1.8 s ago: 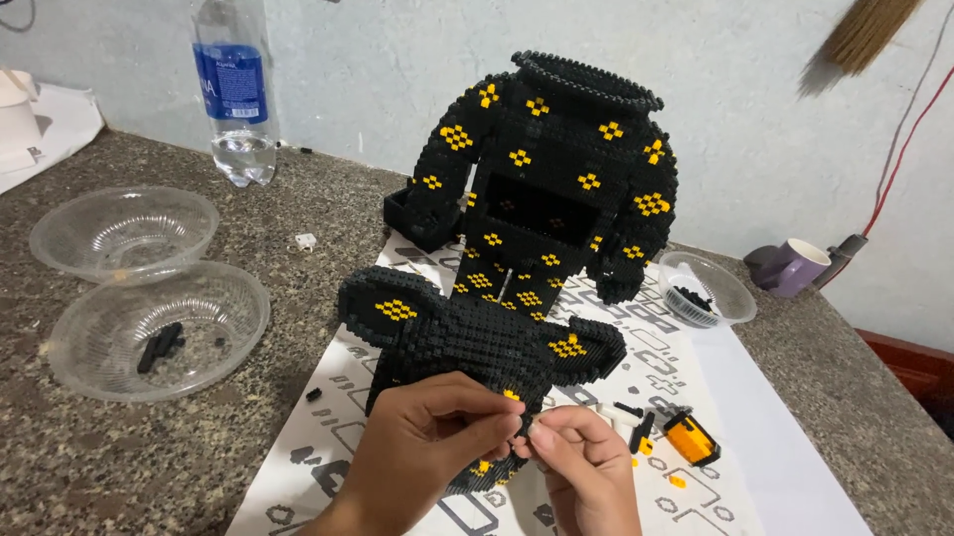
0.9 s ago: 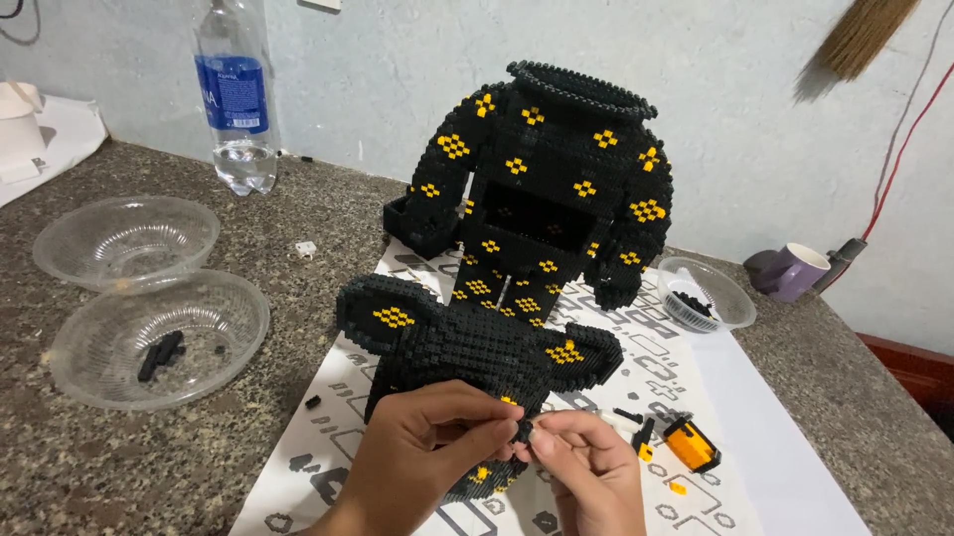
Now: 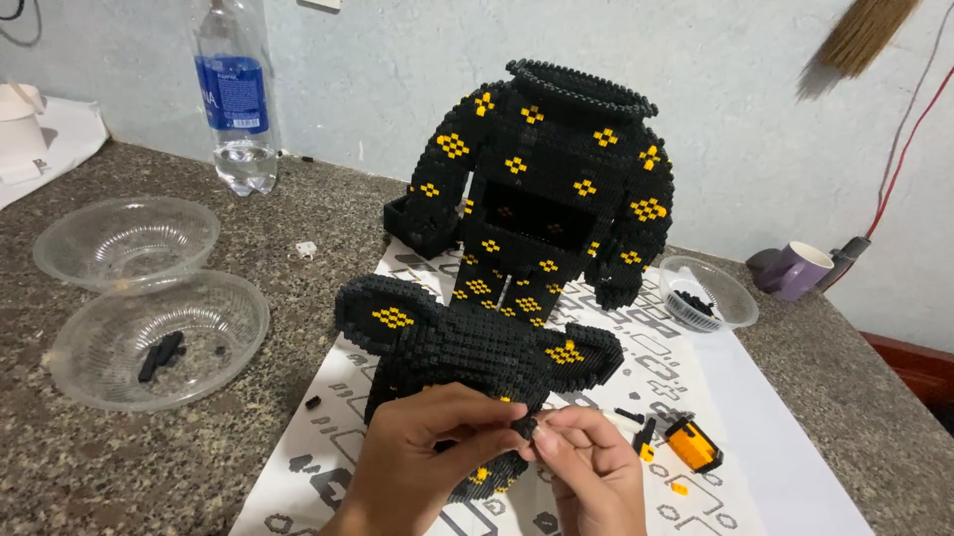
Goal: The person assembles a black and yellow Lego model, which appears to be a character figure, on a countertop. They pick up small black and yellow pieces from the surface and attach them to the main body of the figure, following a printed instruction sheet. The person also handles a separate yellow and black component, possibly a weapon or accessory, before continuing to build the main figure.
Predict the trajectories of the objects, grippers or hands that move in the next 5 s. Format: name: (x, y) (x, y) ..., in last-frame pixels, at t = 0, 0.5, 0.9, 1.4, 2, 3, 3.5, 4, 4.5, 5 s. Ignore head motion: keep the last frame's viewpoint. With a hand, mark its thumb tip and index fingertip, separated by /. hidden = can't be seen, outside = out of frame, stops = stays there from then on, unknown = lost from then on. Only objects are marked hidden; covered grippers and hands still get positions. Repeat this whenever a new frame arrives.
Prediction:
white plastic brick hammer tool: hidden hidden hidden (634, 448) (668, 503) (645, 500) (609, 498) (613, 510) (638, 516) (670, 535)
small black brick section: (526, 426) (526, 428) (538, 433) (652, 509) (656, 504) hidden hidden hidden hidden hidden
left hand: (516, 437)/(518, 410) (517, 438)/(522, 413) (532, 449)/(533, 434) outside/(630, 466) (616, 529)/outside outside/(624, 501) outside/(569, 495) (411, 506)/(431, 488) (312, 463)/(355, 474) (654, 504)/(666, 497)
right hand: (540, 437)/(545, 423) (541, 436)/(544, 419) (551, 440)/(549, 427) (667, 516)/(662, 496) (659, 511)/(660, 472) (648, 518)/(652, 469) (651, 508)/(641, 491) (631, 457)/(593, 499) (648, 460)/(604, 446) (697, 472)/(669, 455)

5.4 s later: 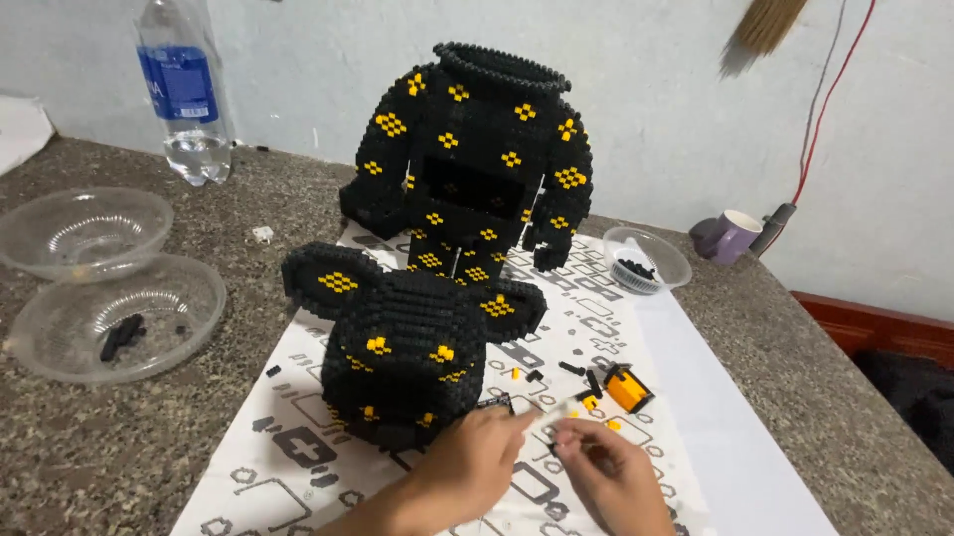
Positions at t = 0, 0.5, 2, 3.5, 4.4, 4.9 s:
white plastic brick hammer tool: (549, 417) (564, 447) (568, 440) (553, 410) hidden hidden
small black brick section: (553, 448) hidden (554, 436) (558, 450) (454, 389) (418, 360)
left hand: (515, 434)/(538, 424) (511, 469)/(552, 447) (506, 474)/(553, 439) (502, 457)/(541, 407) (447, 407)/(452, 381) (407, 367)/(413, 347)
right hand: (557, 453)/(549, 431) (550, 458)/(562, 416) (557, 457)/(566, 410) (553, 461)/(559, 423) (450, 411)/(454, 384) (414, 387)/(418, 351)

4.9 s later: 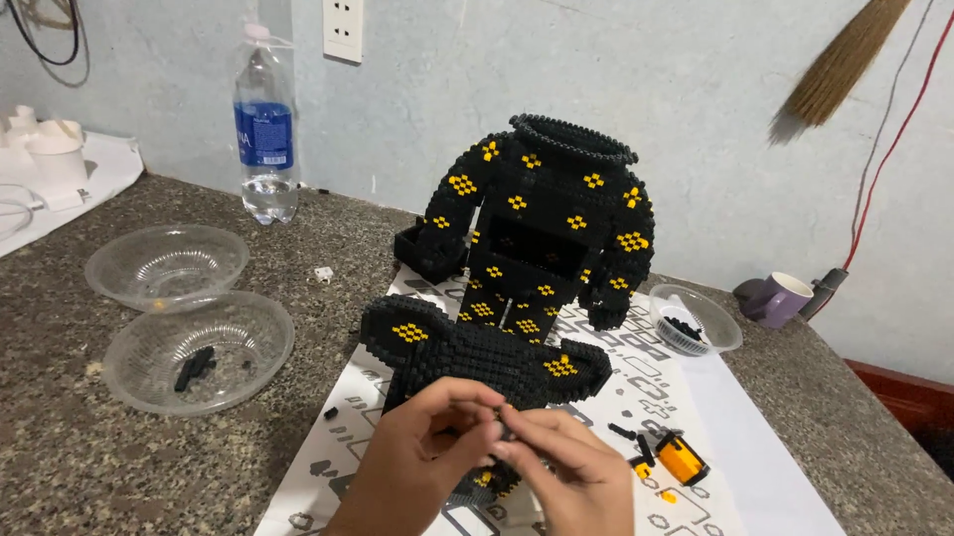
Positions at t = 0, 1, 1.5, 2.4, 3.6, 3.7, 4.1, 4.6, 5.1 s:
small black brick section: (502, 421) (566, 344) stops
left hand: (495, 429)/(499, 409) (554, 350)/(560, 334) (559, 359)/(562, 337) (558, 358)/(563, 339) (571, 358)/(564, 348) (569, 356)/(562, 348) (567, 351)/(563, 347) (563, 355)/(561, 348) (553, 355)/(561, 347)
right hand: (496, 449)/(501, 412) (584, 364)/(586, 336) (583, 364)/(585, 337) (585, 365)/(585, 347) (580, 366)/(586, 347) (579, 365)/(585, 347) (576, 365)/(580, 344) stops

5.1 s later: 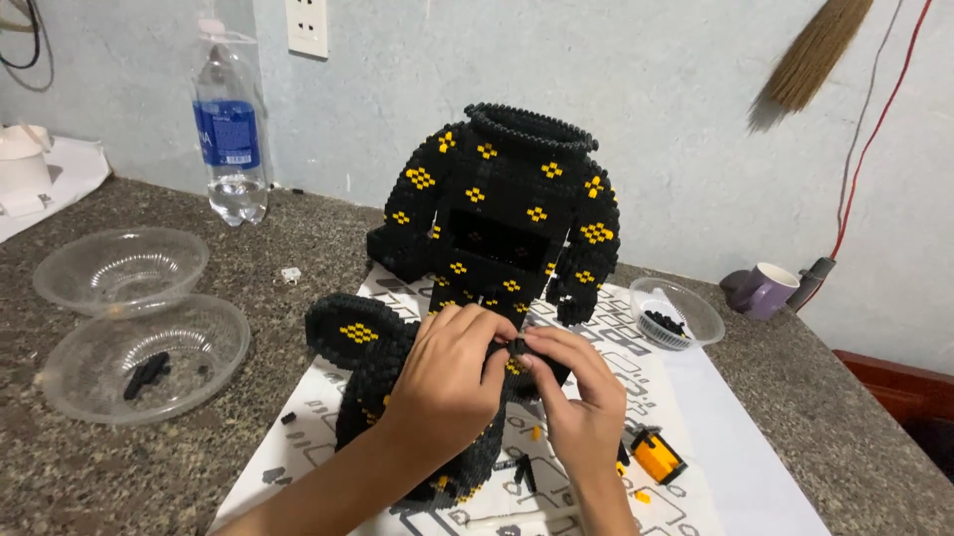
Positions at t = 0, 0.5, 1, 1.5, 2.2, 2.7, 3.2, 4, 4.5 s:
small black brick section: (517, 345) (520, 343) (544, 347) (548, 349) (539, 346) (539, 344) (541, 347) (537, 346) (549, 360)
left hand: (501, 351)/(510, 343) (505, 351)/(512, 339) (509, 358)/(543, 322) (497, 359)/(542, 329) (514, 353)/(537, 325) (528, 349)/(539, 324) (527, 349)/(544, 335) (525, 346)/(534, 330) (522, 362)/(537, 343)
right hand: (523, 360)/(523, 341) (525, 358)/(527, 340) (526, 381)/(551, 320) (539, 380)/(550, 322) (535, 385)/(548, 331) (547, 371)/(546, 333) (551, 367)/(555, 325) (555, 359)/(550, 334) (571, 362)/(550, 352)

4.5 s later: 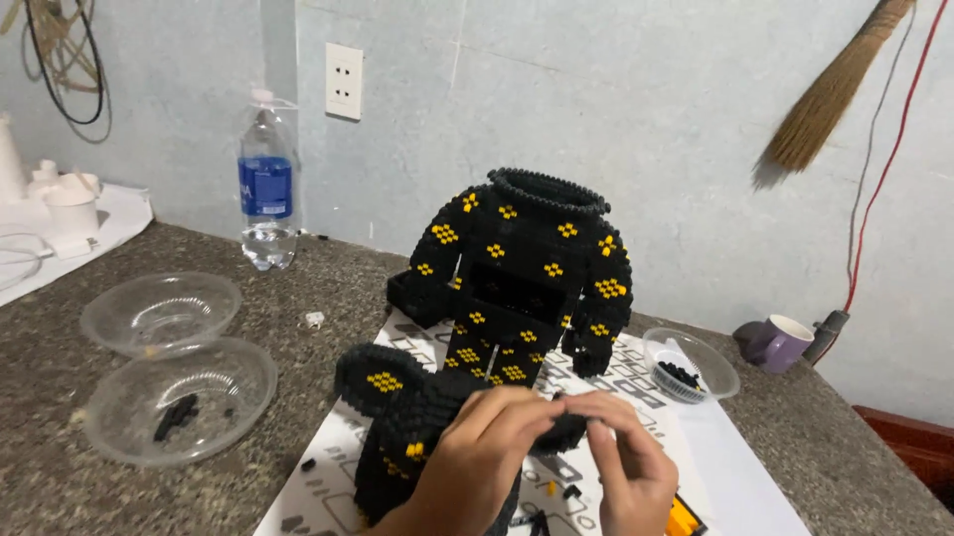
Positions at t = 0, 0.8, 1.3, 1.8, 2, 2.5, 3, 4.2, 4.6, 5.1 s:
small black brick section: (571, 418) (571, 420) (608, 403) (597, 408) (603, 405) (603, 400) (604, 405) (647, 503) outside outside
left hand: (546, 420)/(561, 402) (371, 391)/(385, 365) (381, 398)/(407, 391) (548, 386)/(562, 381) (584, 396)/(603, 386) (586, 389)/(604, 378) (584, 393)/(598, 383) (640, 497)/(668, 474) outside outside
right hand: (592, 421)/(572, 410) (591, 429)/(579, 413) (632, 415)/(623, 402) (615, 421)/(610, 414) (616, 420)/(621, 423) (622, 426)/(630, 430) (622, 425)/(625, 434) (657, 512)/(667, 495) outside outside/(631, 531)

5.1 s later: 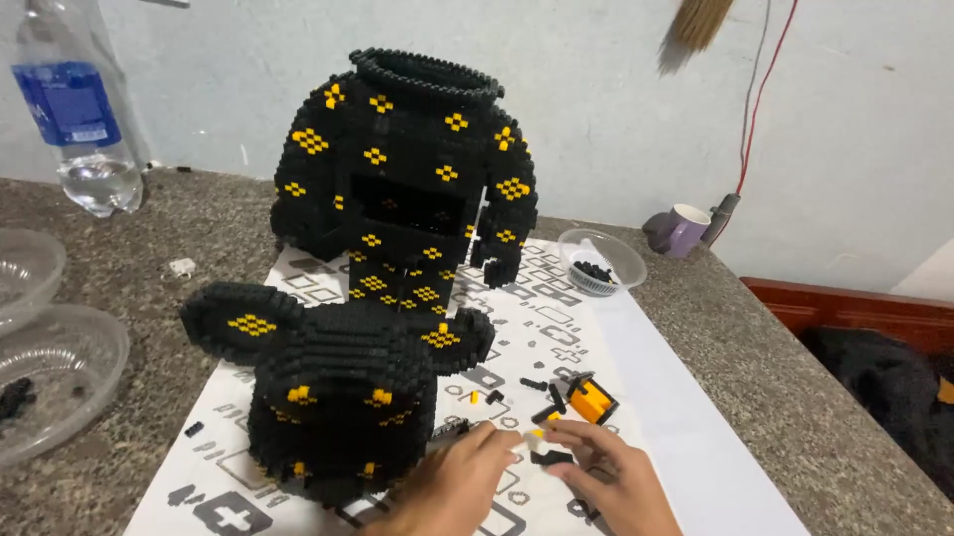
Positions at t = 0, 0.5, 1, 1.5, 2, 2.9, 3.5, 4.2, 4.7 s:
white plastic brick hammer tool: (531, 444) (548, 454) (537, 447) (511, 452) hidden hidden (443, 480) stops
small black brick section: (552, 457) (560, 466) (545, 465) (571, 427) (471, 308) (443, 304) (452, 317) (462, 324) (455, 319)
left hand: (506, 460)/(516, 449) (520, 469)/(548, 451) (507, 460)/(531, 449) (499, 477)/(502, 460) (493, 449)/(502, 468) (434, 309)/(453, 297) (430, 325)/(444, 301) (431, 322)/(456, 316) (436, 333)/(439, 301)
right hand: (551, 463)/(549, 424) (547, 468)/(542, 428) (546, 472)/(541, 431) (586, 439)/(583, 396) (483, 321)/(480, 274) (459, 316)/(476, 239) (482, 341)/(487, 276) (479, 348)/(485, 287) (475, 350)/(487, 304)

